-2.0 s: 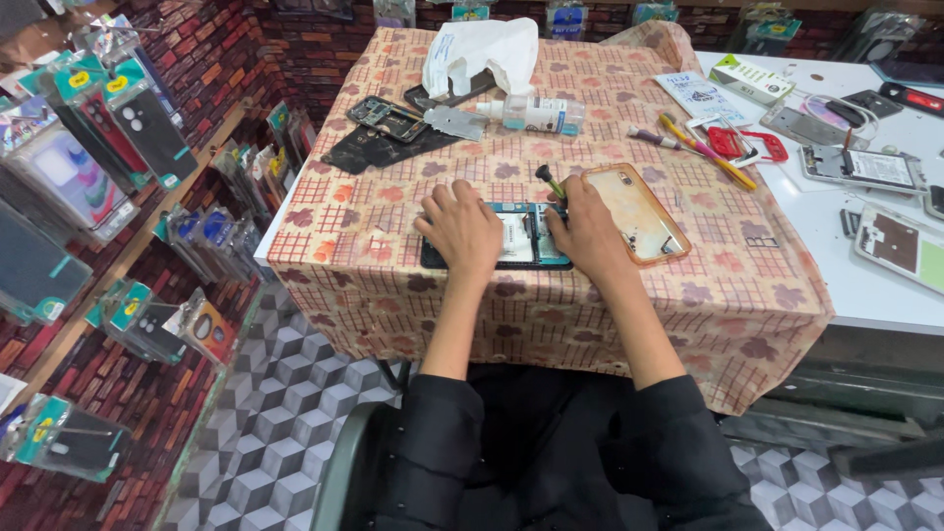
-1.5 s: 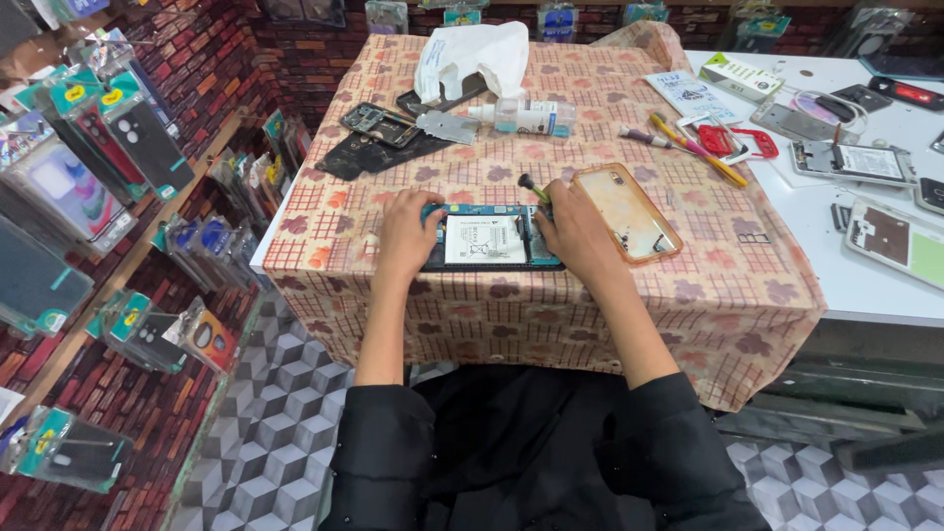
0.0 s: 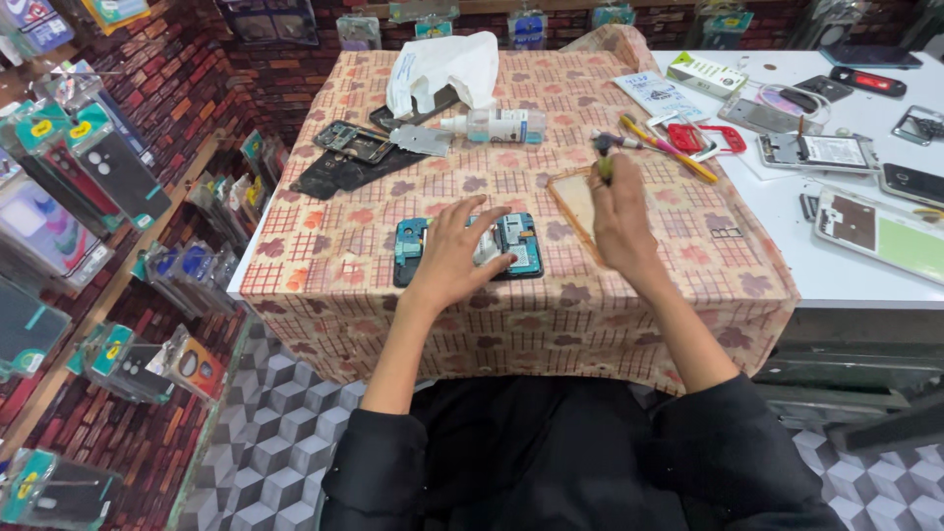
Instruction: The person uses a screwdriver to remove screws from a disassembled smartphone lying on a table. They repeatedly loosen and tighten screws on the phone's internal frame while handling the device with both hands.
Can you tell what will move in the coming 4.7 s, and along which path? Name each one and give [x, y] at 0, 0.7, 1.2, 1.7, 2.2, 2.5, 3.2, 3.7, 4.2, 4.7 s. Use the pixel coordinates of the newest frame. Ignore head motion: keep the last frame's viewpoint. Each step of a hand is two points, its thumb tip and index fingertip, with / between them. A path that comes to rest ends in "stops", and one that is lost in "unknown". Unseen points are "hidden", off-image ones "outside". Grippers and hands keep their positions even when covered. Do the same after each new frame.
green and black precision screwdriver: [605, 168] [639, 191] [636, 197] [640, 193] [642, 194] [620, 189] [556, 182] stops
left hand: [511, 257]/[503, 208] [521, 267]/[511, 226] stops
right hand: [595, 178]/[596, 178] [622, 194]/[674, 152] [619, 198]/[669, 151] [623, 197]/[676, 152] [625, 196]/[677, 152] [603, 192]/[659, 145] [538, 183]/[581, 137] [529, 189]/[565, 141] stops

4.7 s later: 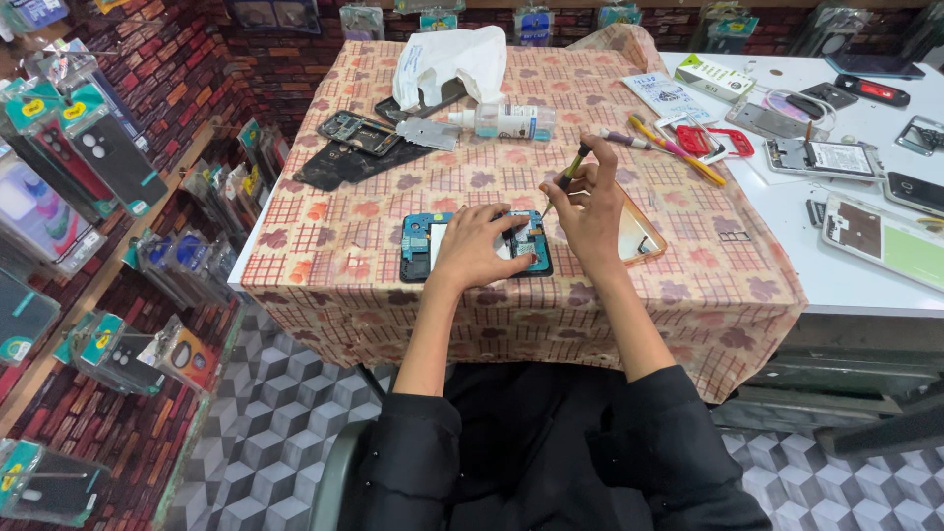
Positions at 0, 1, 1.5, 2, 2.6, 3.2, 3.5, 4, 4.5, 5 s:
green and black precision screwdriver: [565, 181] [555, 184] [559, 185] [551, 179] [555, 183] [542, 180] [562, 184] [552, 180] [563, 178] [624, 169]
left hand: [530, 263]/[523, 220] [528, 264]/[522, 219] [527, 263]/[520, 219] [527, 263]/[520, 219] [528, 262]/[520, 218] [528, 260]/[519, 217] [527, 261]/[520, 218] [527, 261]/[520, 218] [518, 244]/[525, 216] [523, 246]/[523, 213]
right hand: [544, 185]/[585, 137] [537, 193]/[567, 153] [543, 188]/[573, 148] [546, 187]/[564, 142] [546, 186]/[569, 143] [540, 192]/[556, 146] [544, 192]/[580, 146] [549, 185]/[572, 147] [541, 188]/[577, 149] [615, 175]/[674, 135]

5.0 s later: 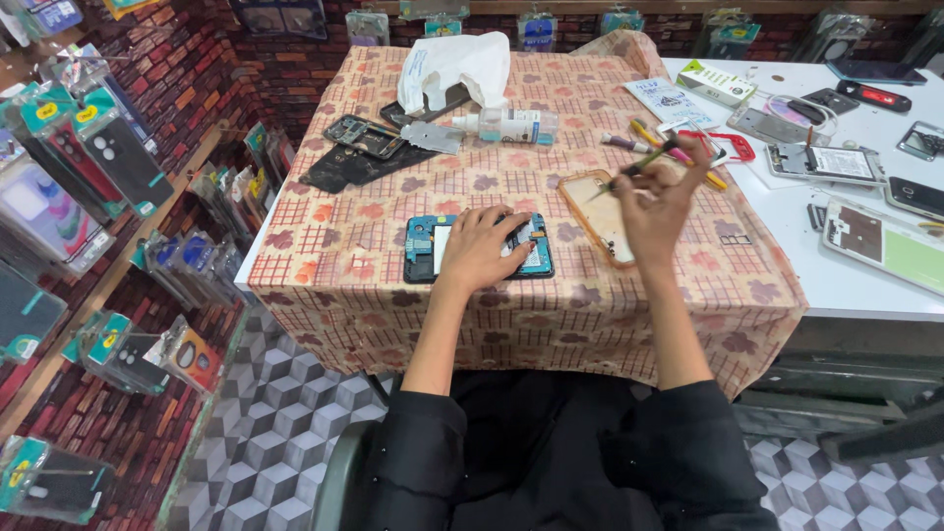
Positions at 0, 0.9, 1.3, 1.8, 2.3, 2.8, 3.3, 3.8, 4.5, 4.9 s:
green and black precision screwdriver: [628, 173] [649, 193] [640, 191] [577, 178] [572, 180] [571, 180] stops
right hand: [619, 179]/[678, 139] [644, 196]/[686, 155] [631, 196]/[686, 157] [567, 183]/[608, 141] [562, 186]/[601, 143] [562, 185]/[602, 143] [561, 187]/[599, 145] [550, 192]/[584, 150] stops

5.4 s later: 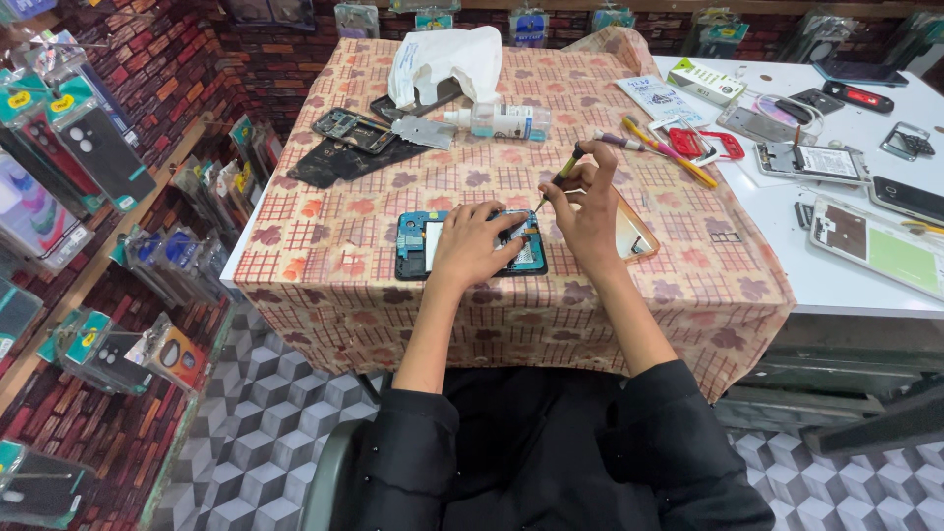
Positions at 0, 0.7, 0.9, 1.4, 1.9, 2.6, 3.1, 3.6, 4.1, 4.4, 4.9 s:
green and black precision screwdriver: [559, 178] [565, 181] [552, 181] [552, 182] [627, 168] [622, 182] stops
left hand: [520, 244]/[521, 217] [520, 244]/[521, 218] [520, 243]/[521, 216] [520, 243]/[521, 216] [521, 241]/[521, 211] [521, 241]/[505, 192] [520, 243]/[506, 194] [395, 223]/[403, 210] [398, 229]/[401, 219] stops
right hand: [544, 184]/[581, 144] [554, 182]/[589, 146] [548, 188]/[581, 148] [546, 191]/[574, 153] [619, 170]/[666, 139] [619, 180]/[665, 146] [621, 179]/[668, 145] [617, 176]/[674, 144] [622, 182]/[667, 145] stops

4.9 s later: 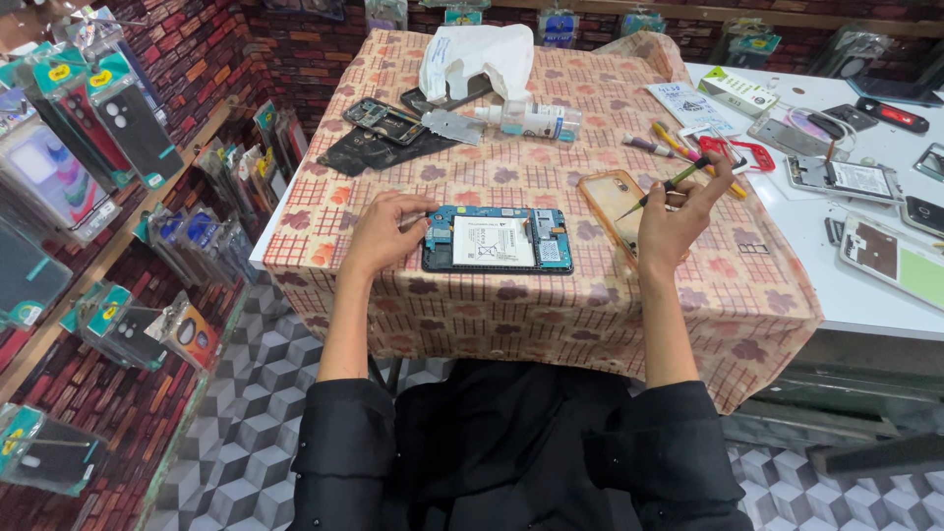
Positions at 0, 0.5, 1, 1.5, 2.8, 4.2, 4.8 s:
green and black precision screwdriver: [661, 189] [660, 184] [576, 169] [460, 177] stops
right hand: [660, 187]/[709, 154] [658, 183]/[716, 151] [569, 171]/[623, 136] [453, 184]/[486, 138] [444, 190]/[478, 144] stops

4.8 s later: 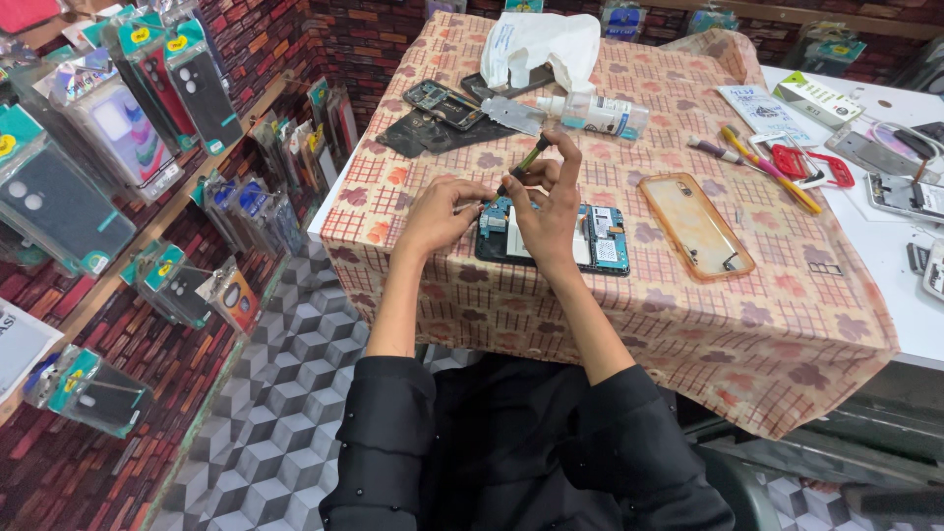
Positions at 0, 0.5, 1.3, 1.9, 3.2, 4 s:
green and black precision screwdriver: [519, 171] [517, 171] [495, 172] [507, 166] [516, 170] [542, 174]
right hand: [506, 178]/[549, 134] [506, 178]/[545, 135] [488, 190]/[502, 143] [498, 177]/[520, 128] [492, 182]/[533, 135] [520, 185]/[570, 150]

